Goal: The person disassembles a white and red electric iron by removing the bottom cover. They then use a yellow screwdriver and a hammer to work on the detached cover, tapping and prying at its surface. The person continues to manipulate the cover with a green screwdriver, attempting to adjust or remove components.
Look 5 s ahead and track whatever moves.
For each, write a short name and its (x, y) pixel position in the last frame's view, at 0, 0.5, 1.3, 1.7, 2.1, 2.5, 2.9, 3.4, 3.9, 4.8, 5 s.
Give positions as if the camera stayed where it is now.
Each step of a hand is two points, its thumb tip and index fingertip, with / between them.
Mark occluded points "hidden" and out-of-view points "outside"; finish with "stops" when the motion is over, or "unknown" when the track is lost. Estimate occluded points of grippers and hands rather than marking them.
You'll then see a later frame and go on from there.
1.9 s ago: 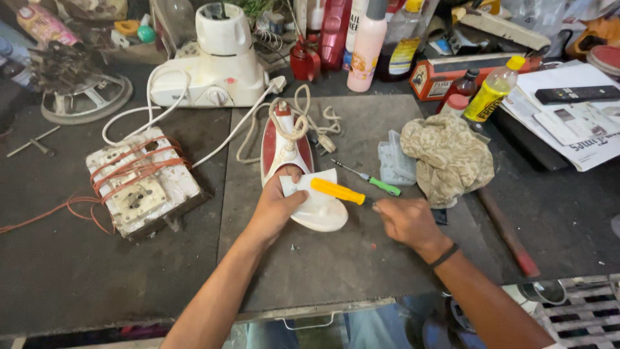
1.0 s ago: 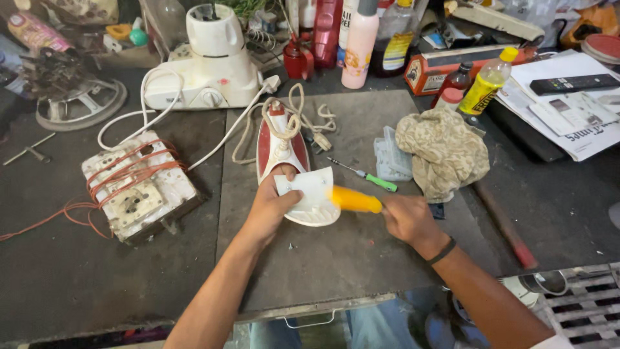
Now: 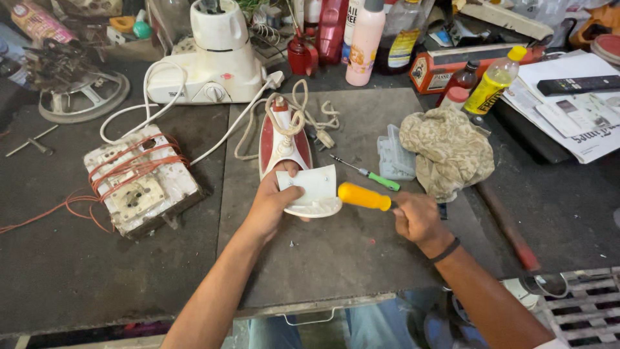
white plastic iron cover: (310, 192) (310, 190) (310, 191) (310, 191) (309, 193) (310, 193) (310, 194) (310, 193) (312, 194) (319, 217) (322, 221)
yellow-handled screwdriver: (373, 200) (358, 189) (353, 192) (353, 193) (357, 182) (370, 191) (348, 183) (373, 197) (347, 189) (354, 172) (350, 180)
left hand: (303, 190)/(296, 175) (303, 189)/(298, 175) (303, 190)/(296, 178) (302, 191)/(296, 178) (301, 191)/(293, 177) (303, 191)/(294, 177) (304, 189)/(295, 177) (301, 191)/(294, 176) (305, 191)/(295, 179) (320, 204)/(317, 181) (326, 207)/(324, 187)
right hand: (395, 204)/(394, 199) (387, 205)/(388, 202) (388, 208)/(386, 202) (388, 208)/(388, 205) (383, 200)/(386, 198) (392, 203)/(391, 199) (382, 205)/(385, 203) (394, 205)/(394, 200) (378, 209)/(381, 206) (381, 188)/(378, 187) (372, 193)/(376, 192)

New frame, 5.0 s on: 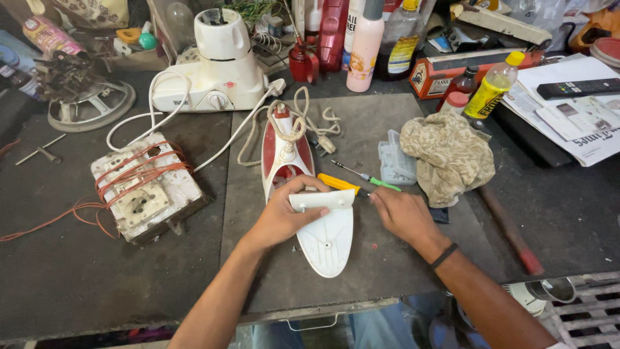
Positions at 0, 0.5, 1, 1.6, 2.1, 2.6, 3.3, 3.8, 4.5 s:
white plastic iron cover: (324, 227) (329, 222) (332, 217) (334, 206) (342, 184) (318, 201) (324, 201) (327, 183) (326, 185)
yellow-handled screwdriver: (351, 187) (338, 181) (338, 181) (338, 181) (338, 181) (338, 181) (403, 155) (381, 205) (369, 223)
left hand: (327, 213)/(325, 193) (328, 209)/(333, 195) (330, 211)/(334, 202) (327, 220)/(326, 209) (330, 224)/(328, 207) (318, 208)/(322, 212) (320, 211)/(328, 222) (332, 194)/(336, 203) (329, 195)/(337, 203)
right hand: (373, 199)/(378, 198) (350, 216)/(351, 190) (347, 208)/(352, 197) (355, 206)/(361, 202) (367, 204)/(371, 200) (373, 172)/(375, 167) (396, 162)/(389, 151) (368, 218)/(367, 203) (356, 234)/(370, 217)

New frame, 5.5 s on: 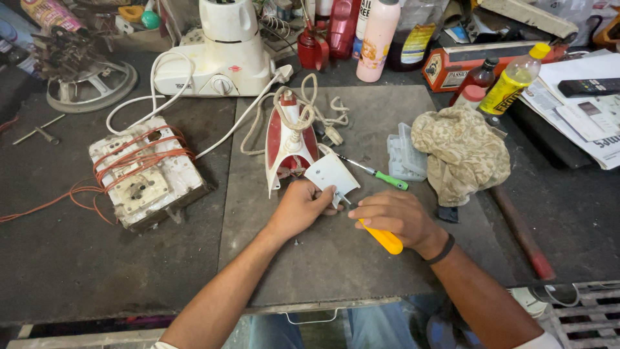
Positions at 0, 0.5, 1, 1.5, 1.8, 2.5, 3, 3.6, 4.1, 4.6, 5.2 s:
white plastic iron cover: (331, 175) (332, 175) (332, 175) (335, 169) (337, 169) (337, 170) (337, 170) (336, 169) (336, 168) (337, 168) (345, 160)
yellow-handled screwdriver: (376, 231) (386, 225) (382, 222) (395, 207) (392, 213) (390, 217) (387, 215) (387, 216) (389, 210) (363, 199) (360, 196)
left hand: (335, 188)/(339, 199) (335, 188)/(341, 195) (336, 189)/(342, 192) (339, 196)/(346, 194) (338, 194)/(347, 190) (340, 195)/(349, 192) (339, 197)/(347, 191) (339, 196)/(346, 194) (339, 193)/(346, 191) (340, 197)/(347, 190) (344, 197)/(347, 188)
right hand: (356, 228)/(365, 221) (374, 219)/(373, 213) (372, 224)/(389, 222) (379, 221)/(406, 202) (371, 227)/(397, 212) (365, 233)/(402, 220) (360, 224)/(389, 215) (367, 221)/(381, 212) (371, 215)/(392, 204) (355, 200)/(353, 184) (350, 196)/(354, 184)

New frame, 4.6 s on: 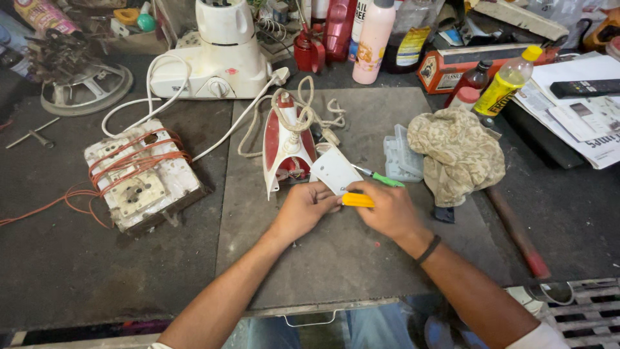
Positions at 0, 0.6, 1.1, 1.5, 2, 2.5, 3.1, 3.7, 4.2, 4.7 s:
white plastic iron cover: (335, 171) (343, 163) (343, 162) (346, 162) (349, 162) (354, 164) (355, 163) (357, 165) stops
yellow-handled screwdriver: (360, 201) (358, 198) (360, 196) (359, 199) (359, 201) (361, 201) (359, 203) (360, 204) (359, 208) (375, 188)
right hand: (354, 202)/(351, 186) (348, 198)/(352, 186) (350, 198)/(355, 182) (351, 202)/(354, 185) (353, 203)/(355, 186) (354, 205)/(358, 188) (353, 205)/(355, 189) (353, 206)/(356, 188) (355, 212)/(352, 197) (358, 189)/(380, 158)

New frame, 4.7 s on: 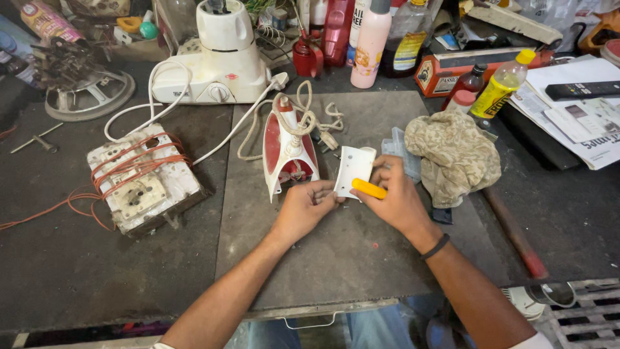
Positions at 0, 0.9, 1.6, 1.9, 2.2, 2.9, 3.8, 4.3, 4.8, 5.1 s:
white plastic iron cover: (355, 172) (324, 171) (337, 181) (337, 181) (334, 178) (335, 178) (330, 181) (334, 181) stops
yellow-handled screwdriver: (372, 190) (360, 198) (379, 199) stops
green-handled screwdriver: (372, 177) (372, 177) (378, 176) (378, 177) (377, 177) (388, 177) (395, 233) (379, 235) (380, 234) (383, 230)
left hand: (336, 196)/(342, 186) (314, 186)/(317, 171) (327, 192)/(320, 163) (328, 191)/(329, 174) (326, 189)/(325, 174) (331, 191)/(325, 172) (327, 189)/(320, 177) (330, 189)/(324, 174) (332, 191)/(324, 179) (333, 191)/(326, 183)
right hand: (355, 192)/(376, 161) (349, 209)/(355, 188) (377, 181)/(376, 173) (374, 182)/(376, 174) (373, 179)/(382, 178) (380, 171)/(391, 164) (381, 218)/(393, 214) (364, 236)/(377, 225) stops

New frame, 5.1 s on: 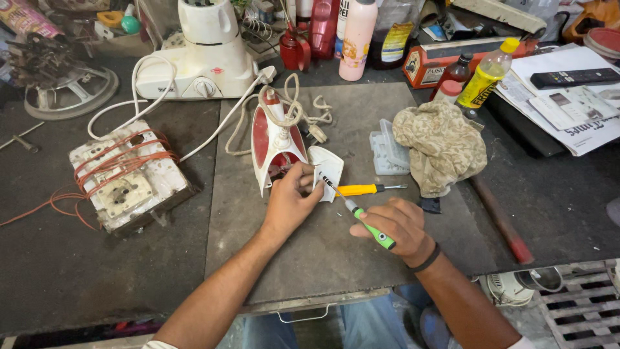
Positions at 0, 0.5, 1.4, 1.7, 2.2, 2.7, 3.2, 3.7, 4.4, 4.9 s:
green-handled screwdriver: (357, 212) (345, 214) (350, 212) (350, 211) (346, 211) (339, 216) (350, 205) (346, 206) (346, 206) (349, 202)
right hand: (351, 227)/(366, 215) (339, 227)/(345, 218) (350, 222)/(361, 220) (347, 220)/(365, 230) (366, 230)/(365, 215) (337, 236)/(344, 225) (346, 207)/(346, 225) (368, 226)/(367, 206) (348, 206)/(347, 226) (354, 220)/(362, 221)

